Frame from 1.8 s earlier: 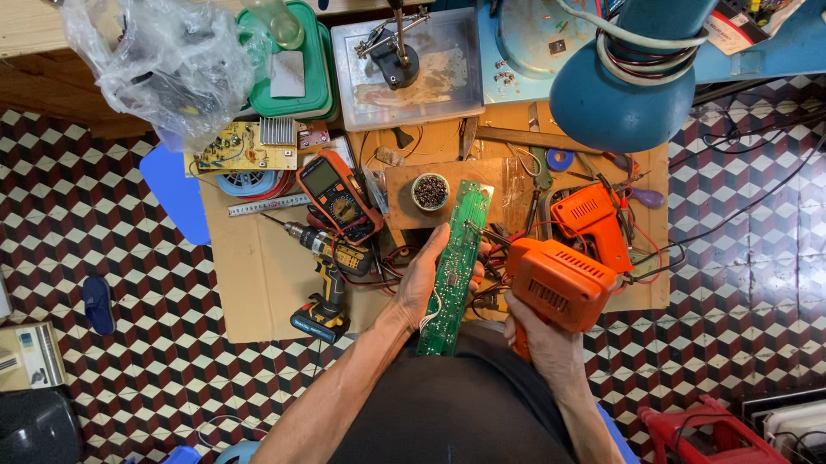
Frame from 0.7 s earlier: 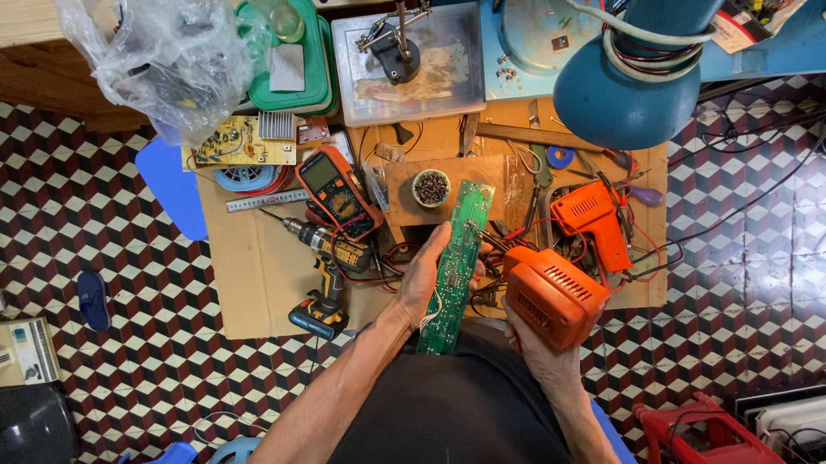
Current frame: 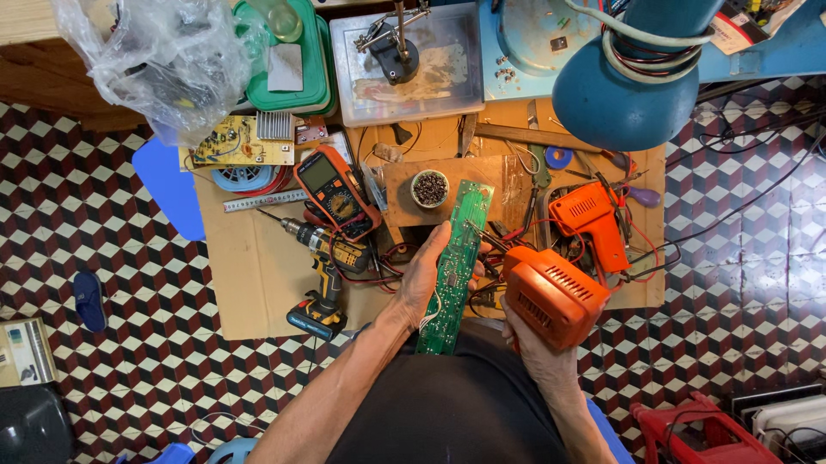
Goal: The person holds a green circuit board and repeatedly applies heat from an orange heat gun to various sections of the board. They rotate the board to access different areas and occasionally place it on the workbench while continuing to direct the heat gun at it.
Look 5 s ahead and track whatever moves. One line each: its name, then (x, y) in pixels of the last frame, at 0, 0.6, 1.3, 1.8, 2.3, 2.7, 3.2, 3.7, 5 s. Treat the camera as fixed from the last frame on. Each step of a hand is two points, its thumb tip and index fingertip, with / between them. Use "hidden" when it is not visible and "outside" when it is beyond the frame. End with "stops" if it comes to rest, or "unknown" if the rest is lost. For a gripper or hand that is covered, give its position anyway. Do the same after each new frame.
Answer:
long green circuit board: (456, 268) (455, 267) (455, 269) (455, 267) (412, 252) (426, 251) (429, 237) (485, 97) (470, 95)
orange soldering heat gun: (554, 296) (554, 294) (554, 293) (561, 295) (569, 288) (569, 272) (591, 283) (614, 292) (619, 285)
left hand: (443, 224)/(473, 227) (443, 225)/(472, 226) (442, 225)/(470, 229) (438, 223)/(472, 231) (385, 214)/(419, 210) (409, 211)/(432, 217) (406, 190)/(437, 199) (484, 45)/(490, 56) (471, 63)/(493, 64)
right hand: (503, 310)/(508, 294) (507, 307)/(528, 274) (504, 309)/(515, 287) (509, 305)/(520, 279) (518, 297)/(516, 280) (518, 281)/(516, 267) (544, 287)/(540, 275) (568, 289)/(558, 280) (582, 280)/(567, 276)

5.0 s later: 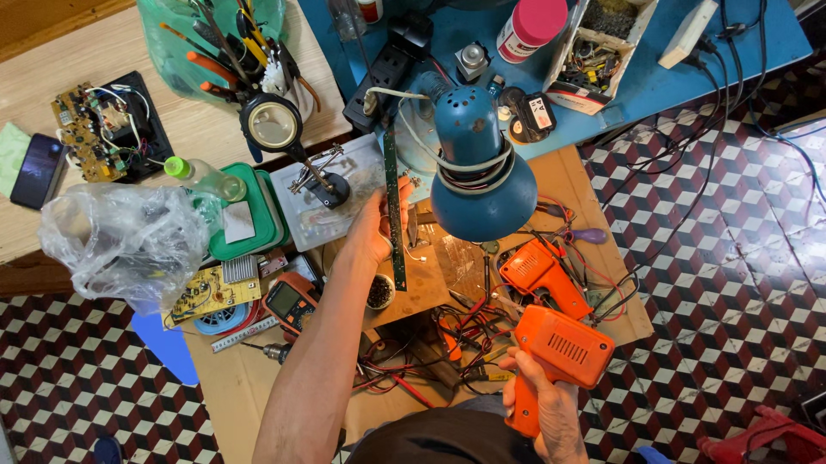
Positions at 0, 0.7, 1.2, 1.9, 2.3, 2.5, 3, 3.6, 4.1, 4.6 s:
long green circuit board: (394, 210) (396, 297) (408, 303) (392, 314) (396, 328) (390, 333) (331, 367) (336, 357) (352, 349) (399, 351)
orange soldering heat gun: (559, 348) (558, 352) (550, 363) (527, 366) (517, 360) (503, 354) (463, 330) (457, 331) (473, 326) (488, 359)
left hand: (386, 186)/(405, 183) (402, 291)/(394, 258) (408, 337)/(391, 292) (409, 333)/(385, 295) (377, 317)/(396, 294) (368, 314)/(396, 300) (301, 356)/(326, 331) (310, 350)/(329, 328) (327, 339)/(351, 316) (376, 336)/(399, 315)
right hand: (523, 353)/(515, 349) (522, 360)/(514, 353) (516, 373)/(506, 365) (489, 384)/(486, 369) (475, 381)/(473, 363) (460, 377)/(458, 359) (429, 356)/(436, 346) (432, 356)/(438, 320) (447, 357)/(457, 324) (451, 383)/(453, 367)

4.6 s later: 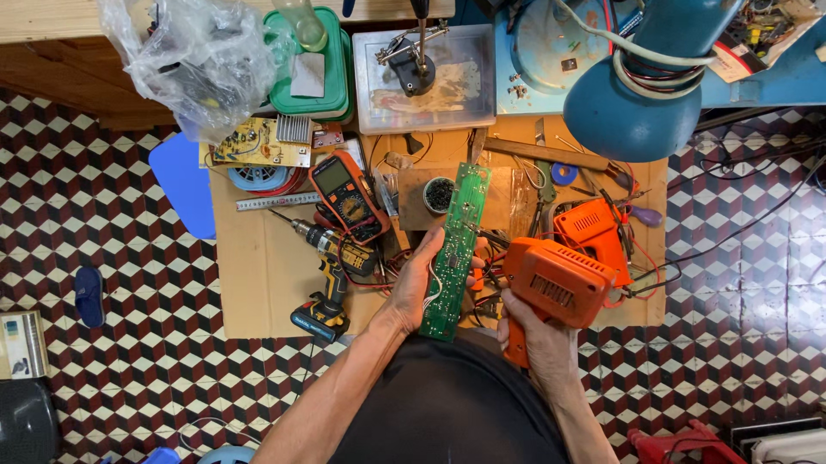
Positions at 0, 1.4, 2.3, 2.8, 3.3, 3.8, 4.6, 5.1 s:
long green circuit board: (456, 253) (456, 259) (454, 257) (456, 261) (455, 266) stops
left hand: (438, 230)/(465, 218) (439, 236)/(462, 235) (436, 235)/(458, 235) (438, 238)/(462, 235) (438, 241)/(462, 238) (441, 242)/(466, 243) (446, 244)/(467, 247) (447, 244)/(468, 251)
right hand: (508, 296)/(510, 282) (503, 298)/(501, 289) (508, 298)/(504, 291) (509, 300)/(504, 294) (515, 300)/(516, 294) (519, 301)/(517, 297) (528, 302)/(516, 301) (530, 303)/(517, 303)

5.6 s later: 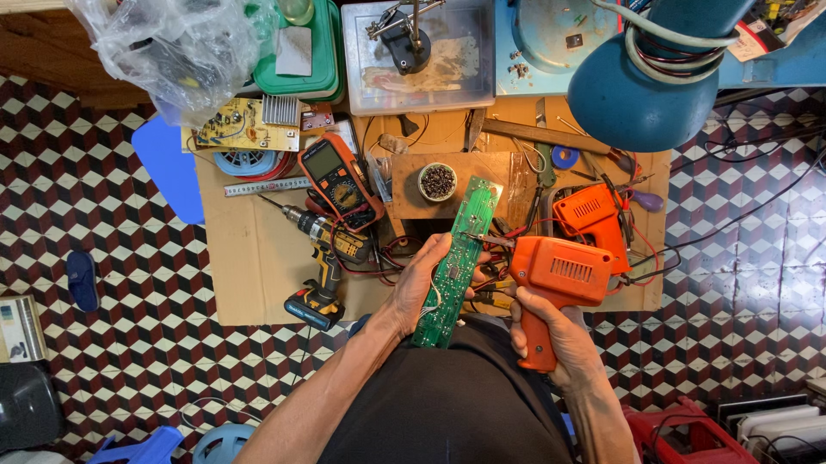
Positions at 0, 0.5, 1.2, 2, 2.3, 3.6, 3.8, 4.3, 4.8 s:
long green circuit board: (457, 263) (456, 263) (456, 263) (456, 265) (454, 262) (476, 255) stops
orange soldering heat gun: (558, 273) (559, 275) (563, 276) (558, 282) (564, 281) (612, 239) (612, 240) (608, 240) (604, 241)
left hand: (444, 236)/(467, 242) (444, 234)/(462, 243) (444, 236)/(463, 246) (446, 236)/(463, 250) (442, 234)/(463, 244) (482, 283)/(478, 251) stops
right hand: (525, 295)/(514, 293) (525, 296)/(520, 296) (529, 297)/(517, 296) (524, 300)/(514, 297) (528, 300)/(515, 295) (562, 234)/(561, 231) stops

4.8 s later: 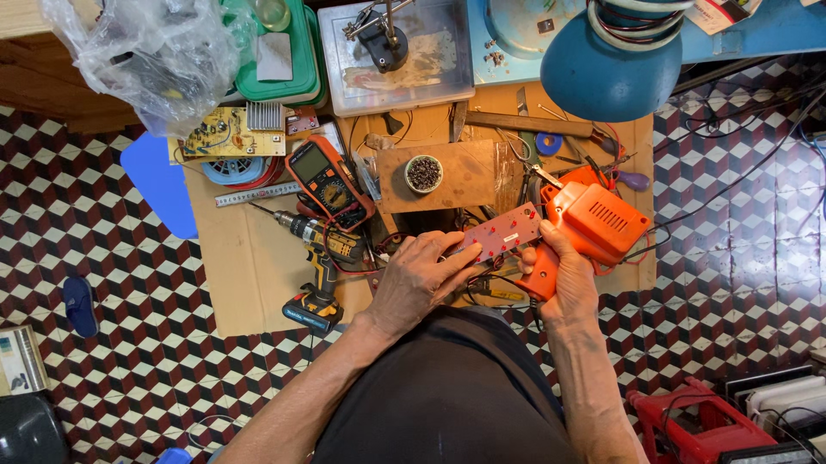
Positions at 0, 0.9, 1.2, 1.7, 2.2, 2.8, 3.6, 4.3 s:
long green circuit board: (465, 250) (373, 252) (324, 230) (346, 220) (445, 208) (491, 218) (488, 184) (471, 180)
orange soldering heat gun: (592, 226) (555, 221) (508, 218) (501, 221) (608, 241) (624, 196) (643, 274) (563, 263)
left hand: (474, 279)/(474, 248) (365, 242)/(372, 219) (315, 216)/(321, 211) (335, 215)/(335, 212) (432, 221)/(432, 214) (444, 267)/(453, 233) (473, 230)/(475, 211) (470, 215)/(469, 202)
right hand: (547, 225)/(548, 224) (507, 241)/(505, 241) (463, 241)/(473, 224) (463, 248)/(477, 219) (556, 230)/(552, 217) (573, 195)/(576, 187) (580, 274)/(583, 258) (518, 274)/(516, 271)

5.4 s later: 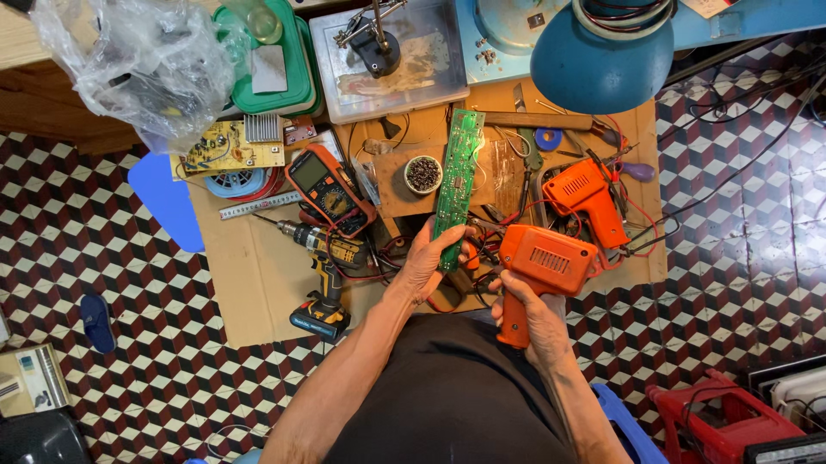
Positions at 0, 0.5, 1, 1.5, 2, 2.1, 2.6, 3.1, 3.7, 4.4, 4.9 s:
long green circuit board: (456, 188) (456, 190) (456, 189) (455, 189) (456, 189) (456, 189) (456, 189) (457, 188) (452, 249) (453, 236) (459, 245)
orange soldering heat gun: (545, 262) (540, 258) (539, 256) (540, 256) (541, 257) (541, 257) (541, 255) (540, 258) (613, 279) (601, 282) (600, 304)
left hand: (458, 227)/(458, 217) (459, 229)/(458, 219) (458, 228)/(457, 220) (457, 227)/(458, 216) (458, 227)/(457, 221) (457, 227)/(457, 222) (457, 227)/(458, 222) (457, 226)/(458, 223) (435, 268)/(423, 260) (432, 252)/(428, 243) (428, 261)/(435, 236)
right hand: (509, 278)/(507, 270) (503, 271)/(500, 271) (501, 272)/(501, 273) (502, 272)/(502, 271) (502, 273)/(501, 272) (503, 271)/(503, 271) (501, 271)/(502, 270) (502, 272)/(502, 270) (575, 282)/(561, 276) (565, 287)/(551, 280) (565, 308)/(550, 302)

